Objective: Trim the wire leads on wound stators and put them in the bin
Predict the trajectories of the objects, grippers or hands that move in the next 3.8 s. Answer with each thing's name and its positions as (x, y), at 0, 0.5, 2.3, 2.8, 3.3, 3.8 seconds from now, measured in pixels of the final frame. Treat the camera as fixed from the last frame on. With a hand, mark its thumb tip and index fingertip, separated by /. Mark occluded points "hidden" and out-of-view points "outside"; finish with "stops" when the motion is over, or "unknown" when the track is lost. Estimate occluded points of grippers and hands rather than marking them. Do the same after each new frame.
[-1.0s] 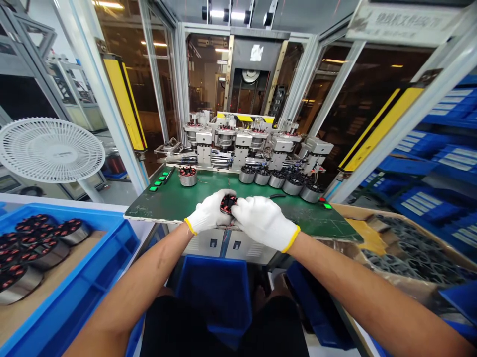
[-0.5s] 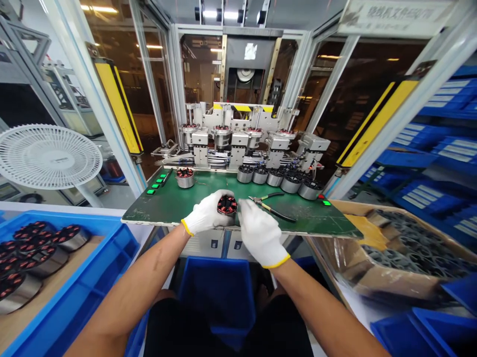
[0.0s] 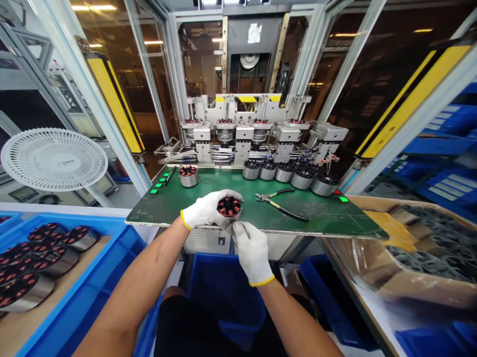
wound stator with red coils: (229, 209) (228, 210) hidden hidden hidden (194, 307)
left hand: (225, 223)/(240, 200) (227, 224)/(236, 190) unknown
right hand: (235, 222)/(231, 231) (245, 239)/(237, 235) unknown

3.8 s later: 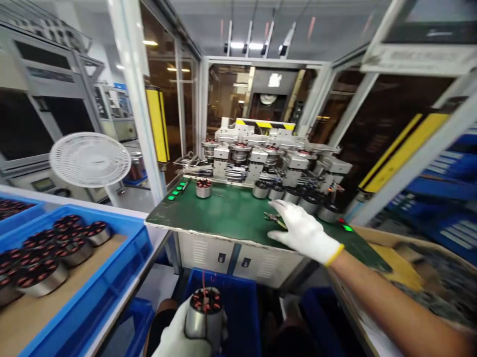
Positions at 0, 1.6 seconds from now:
wound stator with red coils: (205, 314) (214, 330)
left hand: (217, 341)/(221, 298) outside/(222, 313)

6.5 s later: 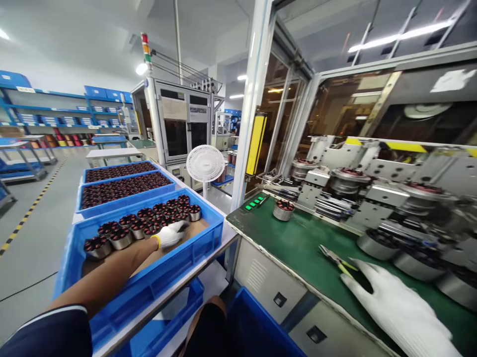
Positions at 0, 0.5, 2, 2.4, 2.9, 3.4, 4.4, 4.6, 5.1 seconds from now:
wound stator with red coils: (283, 209) (283, 209) (312, 258) (316, 260) (322, 264) (322, 265) (313, 263) (316, 264) (318, 268)
green and black cutting pliers: hidden (354, 271) (440, 313) stops
left hand: (185, 234)/(188, 226) (267, 212)/(267, 202) (317, 271)/(312, 262) (337, 268)/(333, 254) (333, 260)/(337, 261) (331, 261)/(336, 263) (293, 283)/(314, 256) (314, 283)/(318, 262) (301, 252)/(325, 264)

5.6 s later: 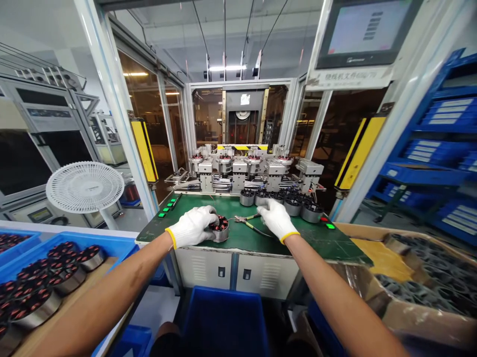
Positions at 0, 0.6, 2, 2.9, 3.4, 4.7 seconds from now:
left hand: (216, 237)/(216, 226) (222, 233)/(215, 226) (187, 201)/(190, 190) (226, 237)/(231, 221) (228, 234)/(229, 224) (223, 250)/(232, 252)
right hand: (260, 208)/(259, 202) (243, 230)/(241, 228) (216, 240)/(208, 226) (236, 221)/(232, 224) (216, 250)/(212, 259) (243, 234)/(243, 235)

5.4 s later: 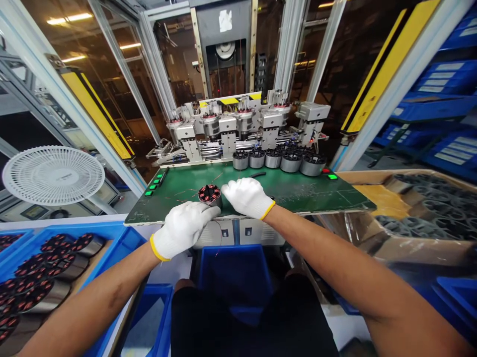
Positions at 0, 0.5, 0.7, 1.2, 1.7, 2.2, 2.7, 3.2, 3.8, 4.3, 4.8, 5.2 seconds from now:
right hand: (233, 191)/(232, 193) (228, 212)/(228, 211) (228, 213)/(227, 211) (223, 219)/(224, 218) (237, 205)/(237, 207) (237, 181)/(233, 178) (239, 190)/(238, 188) (216, 211)/(210, 193) (217, 198)/(218, 211) (214, 196)/(223, 203) (221, 201)/(225, 202) (217, 201)/(221, 202)

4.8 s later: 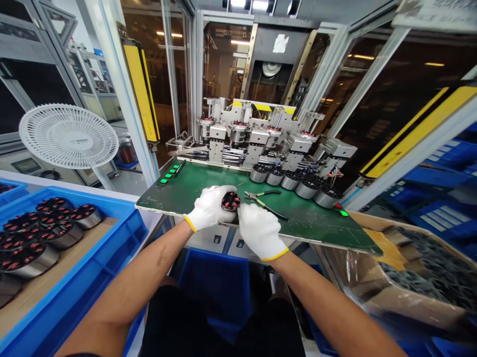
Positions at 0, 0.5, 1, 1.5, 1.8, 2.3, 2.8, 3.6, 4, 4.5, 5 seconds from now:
right hand: (243, 208)/(243, 210) (242, 208)/(242, 209) (243, 216)/(240, 214) (229, 224)/(222, 234) (226, 279)/(224, 291) (264, 254)/(256, 257) (236, 210)/(235, 212) (230, 175)/(228, 176) (242, 224)/(238, 210) (229, 223)/(228, 227) (248, 198)/(240, 198)

